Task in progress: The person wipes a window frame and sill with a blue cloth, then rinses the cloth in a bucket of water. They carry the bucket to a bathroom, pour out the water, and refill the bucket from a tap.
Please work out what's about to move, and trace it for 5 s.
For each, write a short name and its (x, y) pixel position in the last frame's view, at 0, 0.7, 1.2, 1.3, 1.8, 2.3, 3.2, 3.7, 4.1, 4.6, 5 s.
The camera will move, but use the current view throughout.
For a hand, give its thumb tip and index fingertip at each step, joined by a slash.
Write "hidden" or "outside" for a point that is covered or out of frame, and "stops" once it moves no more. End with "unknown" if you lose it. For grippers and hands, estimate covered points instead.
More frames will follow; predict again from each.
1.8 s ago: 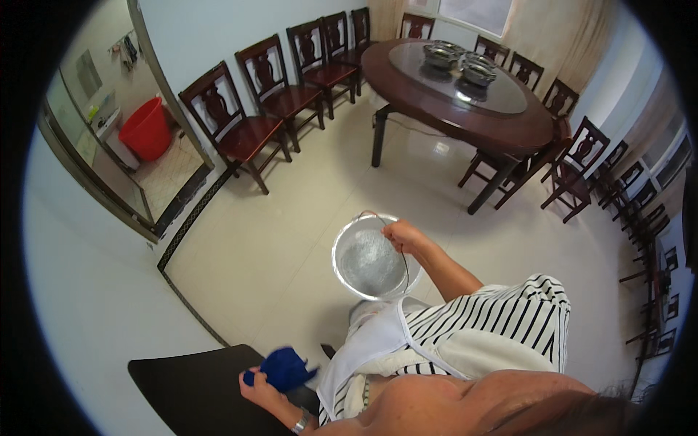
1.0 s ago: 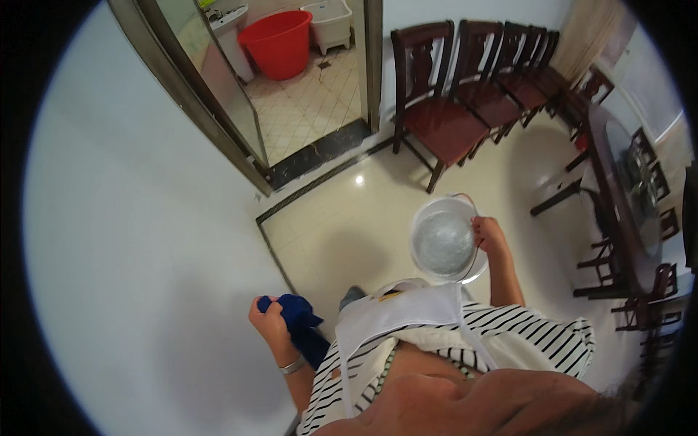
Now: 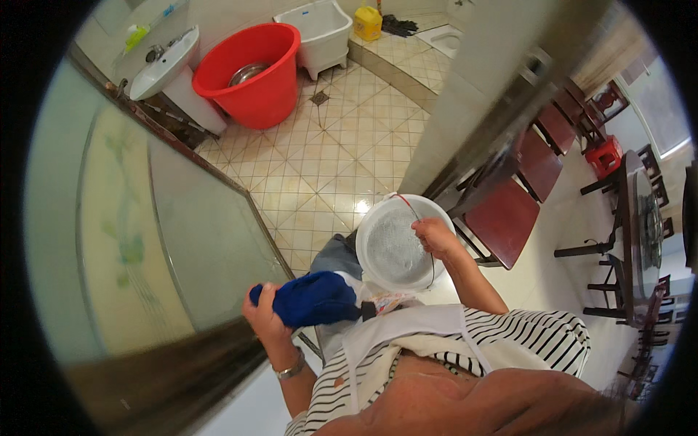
white plastic bucket: (401, 243) (333, 47) (366, 2) (374, 1) outside (417, 1) (440, 8) (434, 6) stops
blue cloth: (313, 300) (278, 165) (315, 54) (326, 45) (366, 9) (398, 8) (438, 16) (437, 13) (421, 12) (387, 5) (391, 1)
left hand: (269, 286)/(270, 287) (275, 144)/(281, 142) (320, 48)/(322, 50) (333, 37)/(335, 41) (372, 6)/(373, 8) (403, 6)/(402, 10) (440, 11)/(441, 14) (440, 10)/(441, 11) (416, 8)/(420, 14) (386, 4)/(390, 9) outside/(392, 3)
right hand: (415, 229)/(420, 236) (341, 49)/(346, 53) (349, 1)/(348, 9) (361, 0)/(360, 7) outside outside (436, 11)/(436, 13) (436, 9)/(437, 10) (440, 9)/(440, 10) (436, 8)/(438, 9) (436, 4)/(438, 8)

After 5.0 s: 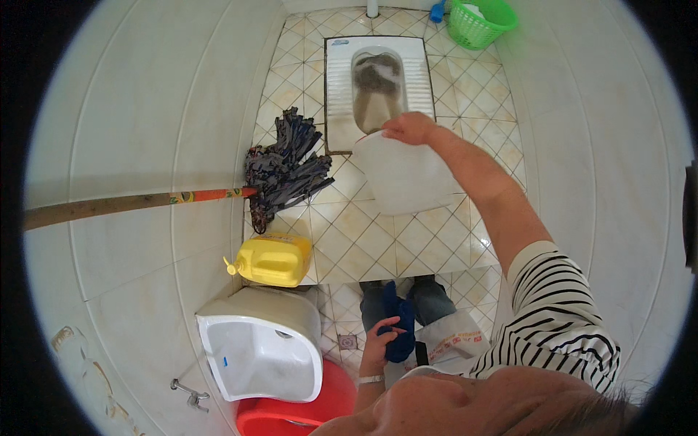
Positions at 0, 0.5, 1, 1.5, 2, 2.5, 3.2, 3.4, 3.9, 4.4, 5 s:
white plastic bucket: (404, 172) (456, 187) (479, 266) (343, 380) (258, 369) (270, 352) (267, 360) stops
blue cloth: (398, 325) (394, 329) (400, 333) (406, 356) (383, 388) (381, 393) (374, 364) (379, 365) (368, 367) (292, 369) (272, 335)
metal tap lever handle: (195, 402) (195, 402) (195, 402) (195, 402) (195, 402) (195, 402) (195, 402) (210, 406) (210, 412) stops
left hand: (396, 336)/(399, 320) (389, 349)/(392, 332) (405, 382)/(404, 369) (389, 423)/(386, 415) outside/(356, 434) outside/(348, 430) outside/(331, 430) (337, 435)/(330, 429) outside/(321, 435) outside (335, 435)/(333, 429)
right hand: (385, 135)/(387, 131) (412, 173)/(415, 163) (480, 292)/(483, 277) (383, 416)/(382, 412) (297, 399)/(296, 398) (313, 387)/(311, 383) (230, 427)/(205, 410) (219, 414)/(205, 406) (209, 412)/(213, 415) (219, 407)/(201, 407) (346, 362)/(341, 354)

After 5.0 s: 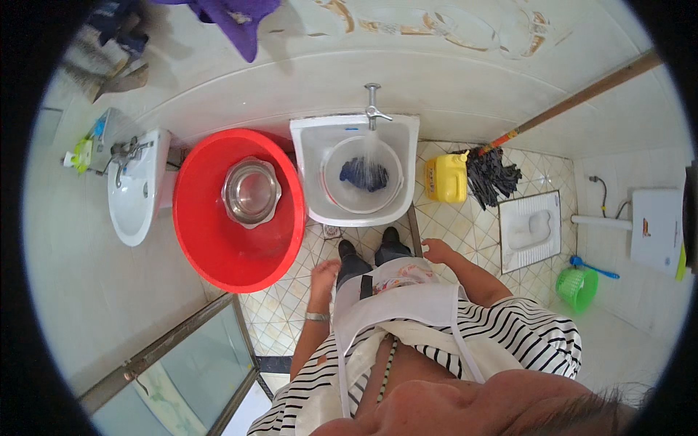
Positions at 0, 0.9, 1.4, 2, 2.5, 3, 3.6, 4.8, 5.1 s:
left hand: (338, 267)/(340, 261) (299, 329)/(295, 328) (287, 310)/(288, 310) (292, 319)/(294, 321) (298, 309)/(300, 310) (317, 301)/(317, 299) (323, 300)/(323, 298) stops
right hand: (424, 251)/(423, 245) (411, 247)/(409, 246) (400, 290)/(399, 284) (409, 284)/(408, 280) (409, 270)/(408, 266) (430, 267)/(430, 261) (423, 250)/(423, 244) (420, 262)/(419, 255) (420, 262)/(419, 256)

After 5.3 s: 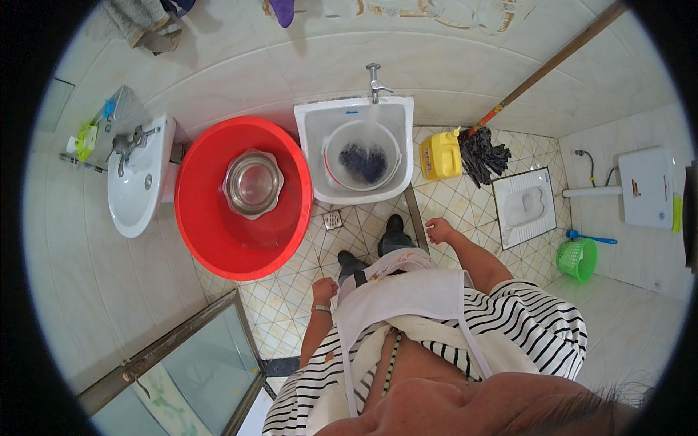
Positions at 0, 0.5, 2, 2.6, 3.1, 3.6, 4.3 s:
left hand: (331, 279)/(333, 278) (333, 277)/(335, 278) (335, 276)/(336, 276) (334, 275)/(336, 274) (333, 271)/(335, 272) (336, 269)/(337, 269) (339, 232)/(341, 229)
right hand: (426, 231)/(424, 227) (427, 230)/(424, 228) (427, 231)/(424, 227) (425, 230)/(422, 226) (423, 229)/(420, 225) (419, 226)/(416, 222) (365, 178)/(375, 160)

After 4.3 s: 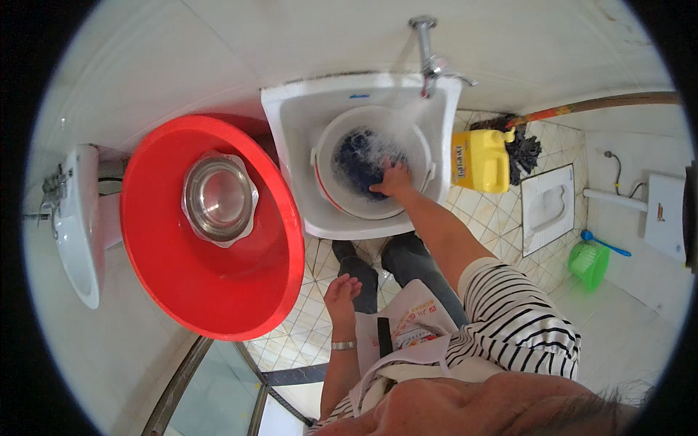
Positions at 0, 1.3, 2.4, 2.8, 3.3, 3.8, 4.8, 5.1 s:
blue cloth: (366, 161) (384, 172) (363, 184) (378, 183) (386, 179) (363, 171) (375, 178) (389, 185)
left hand: (347, 284)/(348, 277) (367, 166)/(377, 166) (342, 194)/(356, 194) (354, 163)/(371, 162) (343, 173)/(353, 174) (327, 189)/(325, 179) (354, 152)/(372, 154) (376, 174)/(371, 190)
right hand: (374, 188)/(386, 160) (378, 165)/(388, 163) (376, 205)/(372, 190) (367, 203)/(372, 184) (417, 150)/(420, 157) (366, 196)/(371, 166) (367, 179)/(373, 175) (394, 170)/(404, 151)

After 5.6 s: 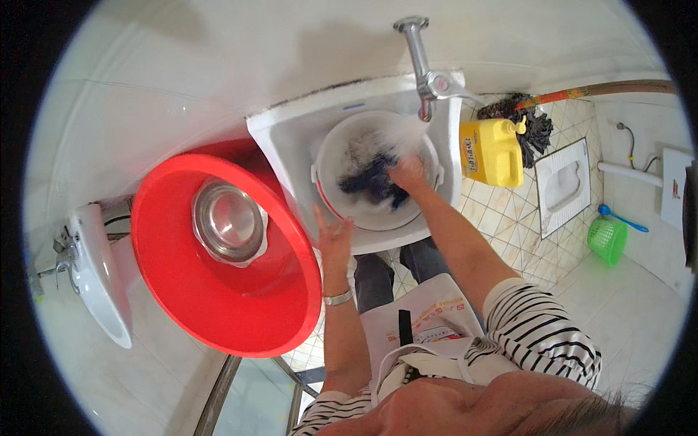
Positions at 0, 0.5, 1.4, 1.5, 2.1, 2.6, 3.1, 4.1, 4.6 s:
blue cloth: (374, 180) (379, 186) (377, 196) (377, 201) (427, 254) (409, 221) (404, 204) (421, 254) (410, 252)
left hand: (352, 221)/(319, 208) (351, 222)/(355, 220) (338, 228)/(338, 217) (347, 235)/(349, 226) (385, 188)/(407, 187) (378, 222)/(405, 197) (431, 235)/(354, 192) (377, 264)/(427, 238) (419, 261)/(416, 241)
right hand: (387, 176)/(392, 159) (394, 200)/(390, 172) (381, 190)/(379, 181) (386, 193)/(373, 189) (476, 336)/(458, 332) (445, 176)/(399, 166) (385, 167)/(378, 177) (493, 211)/(428, 167) (388, 228)/(400, 211)

